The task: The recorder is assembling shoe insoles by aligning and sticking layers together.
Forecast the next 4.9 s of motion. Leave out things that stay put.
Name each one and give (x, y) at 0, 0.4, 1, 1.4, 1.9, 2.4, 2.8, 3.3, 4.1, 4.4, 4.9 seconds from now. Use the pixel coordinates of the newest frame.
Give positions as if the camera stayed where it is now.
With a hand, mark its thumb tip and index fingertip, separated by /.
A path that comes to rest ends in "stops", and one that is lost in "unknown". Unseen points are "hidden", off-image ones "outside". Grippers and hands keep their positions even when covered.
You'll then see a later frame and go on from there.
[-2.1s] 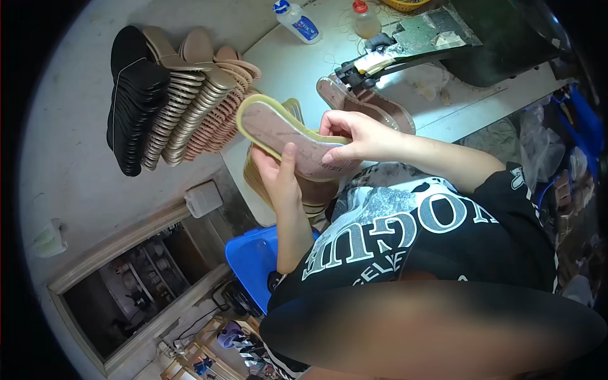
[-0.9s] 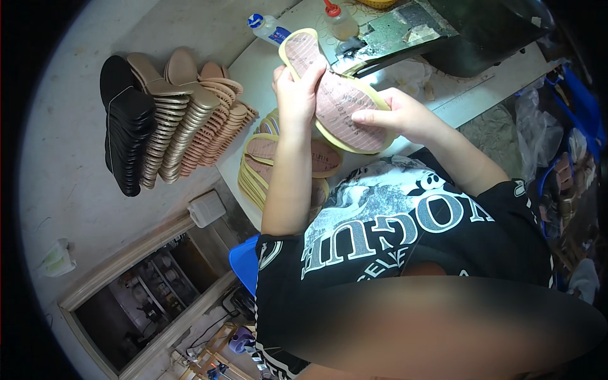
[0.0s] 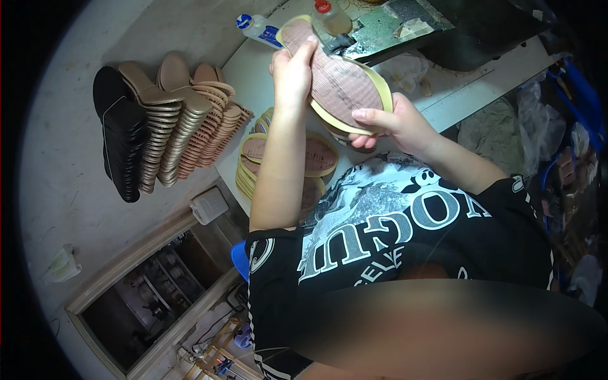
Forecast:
pink insole with gold edging: (334, 76) (322, 79) (305, 78) (296, 86) (300, 94) (321, 112) (339, 104) (324, 88) (306, 61) (296, 66) (292, 102)
left hand: (310, 37)/(313, 51) (311, 39)/(288, 27) (320, 75)/(313, 62) (318, 75)/(311, 71) (308, 72)/(301, 76) (315, 66)/(316, 87) (317, 80)/(314, 102) (302, 59)/(292, 85) (315, 71)/(316, 45) (315, 71)/(301, 59) (321, 79)/(306, 88)
right hand: (358, 115)/(351, 119) (344, 97)/(335, 106) (335, 81)/(324, 92) (337, 74)/(324, 88) (331, 63)/(318, 78) (322, 77)/(315, 85) (328, 91)/(326, 91) (346, 137)/(343, 140) (331, 85)/(324, 101) (334, 78)/(329, 101) (340, 68)/(330, 90)

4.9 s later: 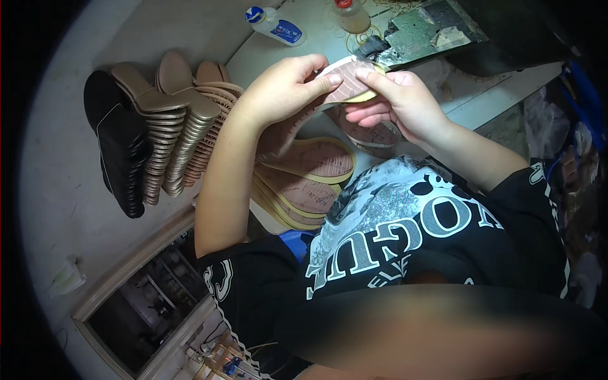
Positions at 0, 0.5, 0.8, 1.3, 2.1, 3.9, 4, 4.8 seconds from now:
pink insole with gold edging: (309, 104) (339, 131) (381, 112) (361, 88) (350, 134) stops
pink insole with gold edging: (306, 160) (306, 160) (306, 160) (306, 160) (306, 160) (308, 179) (312, 177) (317, 127)
left hand: (340, 80)/(322, 88) (338, 76)/(330, 96) (348, 73)/(330, 108) (329, 39)/(314, 71) (291, 60)/(289, 54) (308, 176)/(296, 178) (312, 175)/(300, 177) (279, 117)/(286, 97)
right hand: (364, 70)/(349, 91) (352, 62)/(347, 86) (401, 120)/(394, 130) (391, 95)/(381, 105) (386, 140)/(389, 132) (368, 128)/(350, 136) (371, 126)/(353, 133) (364, 160)/(354, 151)

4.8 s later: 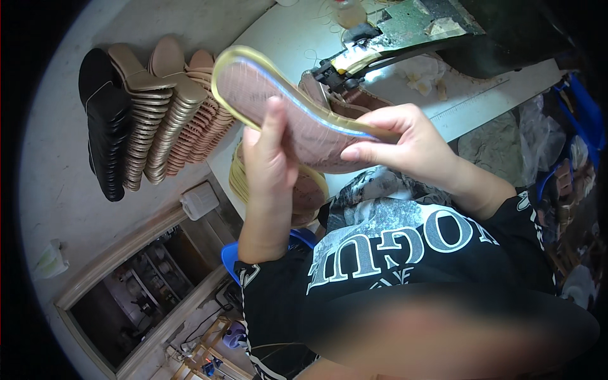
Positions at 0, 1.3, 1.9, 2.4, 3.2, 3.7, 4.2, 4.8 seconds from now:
pink insole with gold edging: (302, 119) (342, 94) (341, 89) (353, 77) (335, 71) (320, 67) (306, 94) (371, 109)
left hand: (259, 104)/(271, 85) (359, 85)/(333, 57) (317, 40)/(310, 40) (326, 25)/(318, 36) (328, 36)/(313, 14) (337, 61)/(323, 52) (326, 62)/(313, 68) (354, 75)/(340, 106)
right hand: (351, 156)/(341, 146) (366, 126)/(357, 135) (369, 117)/(357, 113) (386, 108)/(375, 105) (358, 90)/(344, 101) (360, 72)/(343, 86) (356, 61)/(343, 79) (369, 102)/(358, 96)

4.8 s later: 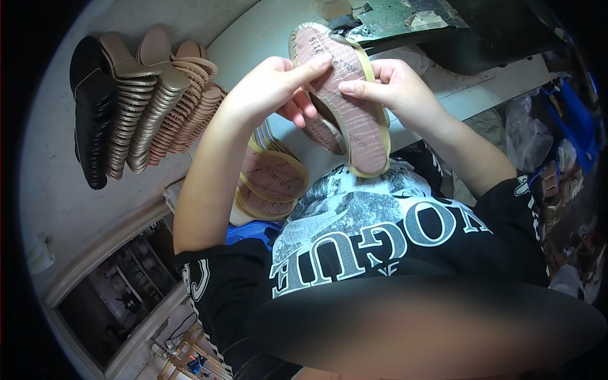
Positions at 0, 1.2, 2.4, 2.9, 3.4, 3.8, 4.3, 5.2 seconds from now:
pink insole with gold edging: (348, 97) (321, 50) (289, 109) (353, 91) (307, 98) (288, 115) (309, 106) (331, 106)
left hand: (332, 64)/(318, 95) (290, 14)/(265, 20) (325, 57)/(310, 74) (330, 43)/(297, 78) (279, 47)/(282, 71) (267, 92)/(281, 83) (312, 107)/(314, 106) (327, 101)/(339, 104)
right hand: (345, 89)/(336, 85) (336, 70)/(325, 84) (345, 41)/(333, 65) (384, 114)/(375, 130) (329, 132)/(345, 142) (319, 154)/(332, 144) (332, 114)/(342, 114) (342, 108)/(351, 104)

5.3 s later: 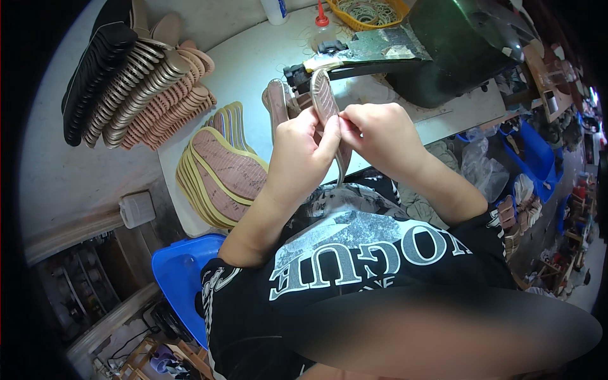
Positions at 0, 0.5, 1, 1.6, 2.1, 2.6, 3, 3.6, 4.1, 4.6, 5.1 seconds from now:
pink insole with gold edging: (331, 123) (315, 127) (318, 115) (336, 103) (294, 127) (293, 140) stops
pink insole with gold edging: (230, 165) (230, 165) (230, 165) (230, 165) (230, 165) (234, 169) (229, 169) (302, 114) (318, 102) (317, 85) (330, 76)
left hand: (335, 120)/(336, 123) (315, 115)/(314, 122) (299, 68)/(295, 63) (309, 46)/(300, 59) (219, 120)/(197, 123) (262, 160)/(225, 140) (248, 147)/(210, 122) (302, 90)/(303, 83) (333, 99)/(311, 78) (314, 51)/(298, 48) (314, 38)/(295, 46)
right hand: (340, 124)/(352, 126) (328, 122)/(331, 116) (354, 114)/(347, 101) (364, 118)/(348, 116) (322, 161)/(340, 159) (316, 185)/(320, 177) (332, 167)/(329, 163) (343, 122)/(317, 131) (330, 128)/(338, 138) (342, 126)/(327, 125) (347, 120)/(335, 123)

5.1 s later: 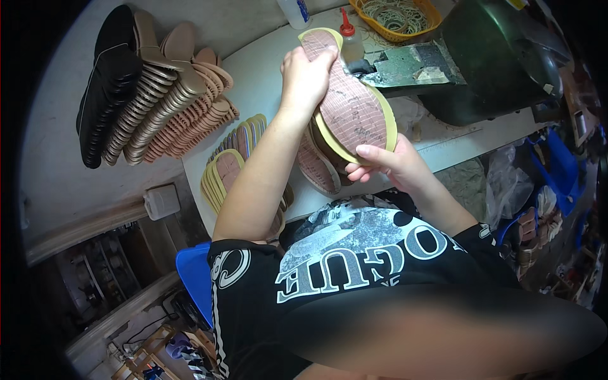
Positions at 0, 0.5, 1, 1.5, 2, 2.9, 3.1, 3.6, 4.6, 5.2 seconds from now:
pink insole with gold edging: (346, 99) (328, 90) (310, 81) (311, 100) (325, 113) (364, 132) (363, 125) (359, 104) (323, 88) (321, 135)
left hand: (332, 49)/(315, 55) (333, 52)/(304, 35) (329, 78)/(314, 74) (315, 81)/(295, 85) (303, 82)/(284, 91) (327, 102)/(313, 117) (326, 92)/(312, 107) (313, 64)/(300, 84) (327, 88)/(310, 86) (325, 85)/(316, 101)
right hand: (365, 142)/(353, 142) (352, 122)/(337, 127) (349, 92)/(332, 102) (349, 83)/(332, 96) (337, 86)/(324, 99) (338, 115)/(329, 113) (349, 130)/(338, 127) (354, 141)/(344, 158) (355, 90)/(332, 112) (342, 76)/(326, 96)

